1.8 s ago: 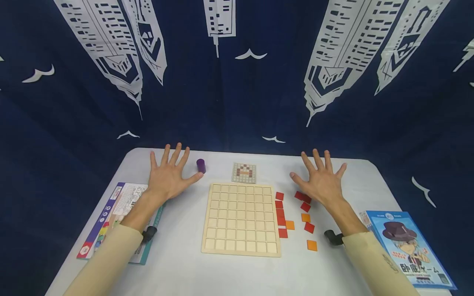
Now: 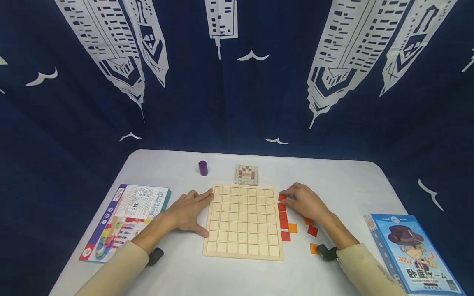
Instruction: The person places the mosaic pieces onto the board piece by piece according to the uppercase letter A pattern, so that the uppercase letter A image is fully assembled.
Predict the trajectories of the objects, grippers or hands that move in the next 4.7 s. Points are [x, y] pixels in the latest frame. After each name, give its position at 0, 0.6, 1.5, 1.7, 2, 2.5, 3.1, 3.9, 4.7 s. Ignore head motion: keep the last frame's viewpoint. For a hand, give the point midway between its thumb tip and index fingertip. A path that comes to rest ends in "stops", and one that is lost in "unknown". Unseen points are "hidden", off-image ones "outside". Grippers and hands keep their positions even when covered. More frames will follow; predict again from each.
red square tile: [281, 198] [282, 198] [280, 197] [275, 196] [265, 194] [249, 191] [243, 191] stops
right hand: [286, 198] [287, 198] [284, 195] [279, 193] [270, 191] [254, 187] [248, 188] stops

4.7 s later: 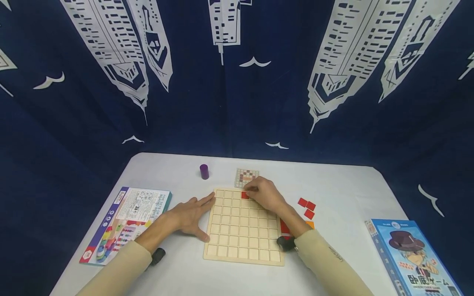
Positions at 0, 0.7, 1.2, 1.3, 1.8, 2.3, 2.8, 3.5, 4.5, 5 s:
red square tile: [283, 211] [283, 211] [283, 211] [283, 211] [283, 211] [282, 211] [283, 210] [282, 210] [263, 204] [246, 201]
right hand: [250, 191] [281, 201] [287, 204] [288, 206] [287, 209] [287, 210] [287, 210] [287, 210] [268, 202] [252, 199]

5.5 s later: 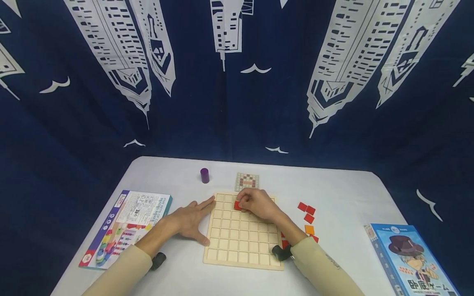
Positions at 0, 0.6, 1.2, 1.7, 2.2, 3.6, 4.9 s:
right hand: [243, 203] [242, 205] [242, 205] [241, 205] [241, 205] [287, 208] [306, 207]

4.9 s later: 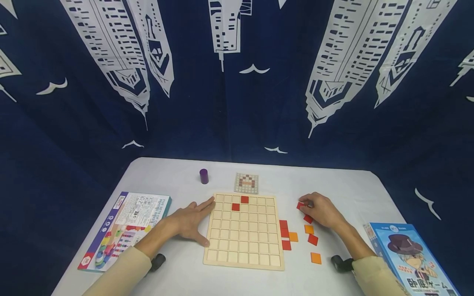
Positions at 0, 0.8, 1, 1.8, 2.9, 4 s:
red square tile: [301, 206] [295, 203] [291, 204] [269, 202] [254, 206] [253, 208]
right hand: [305, 206] [299, 203] [295, 202] [274, 201] [259, 203] [257, 206]

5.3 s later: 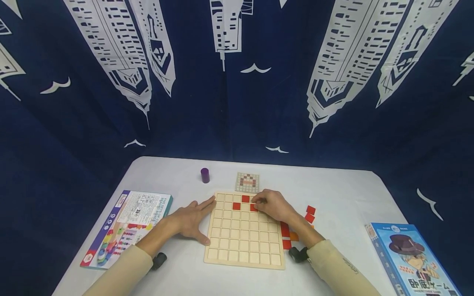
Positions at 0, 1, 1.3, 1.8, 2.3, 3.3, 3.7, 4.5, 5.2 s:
red square tile: [311, 210] [311, 210] [311, 210] [311, 210] [310, 209] [308, 206] [303, 205] [284, 199] [264, 200]
right hand: [258, 205] [298, 206] [311, 208] [315, 211] [314, 209] [312, 205] [308, 203] [290, 198] [270, 198]

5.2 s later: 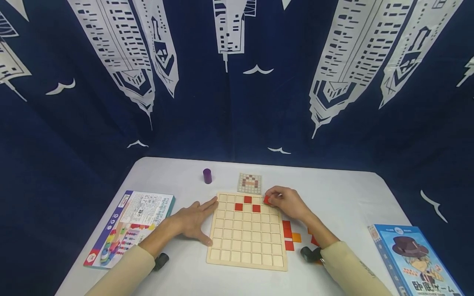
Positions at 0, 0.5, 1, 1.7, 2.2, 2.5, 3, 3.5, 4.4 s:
red square tile: [267, 201] [255, 201] [243, 205] [231, 212] stops
right hand: [272, 198] [261, 199] [249, 204] [237, 210] [235, 213] [234, 213] [234, 213] [234, 213] [272, 210]

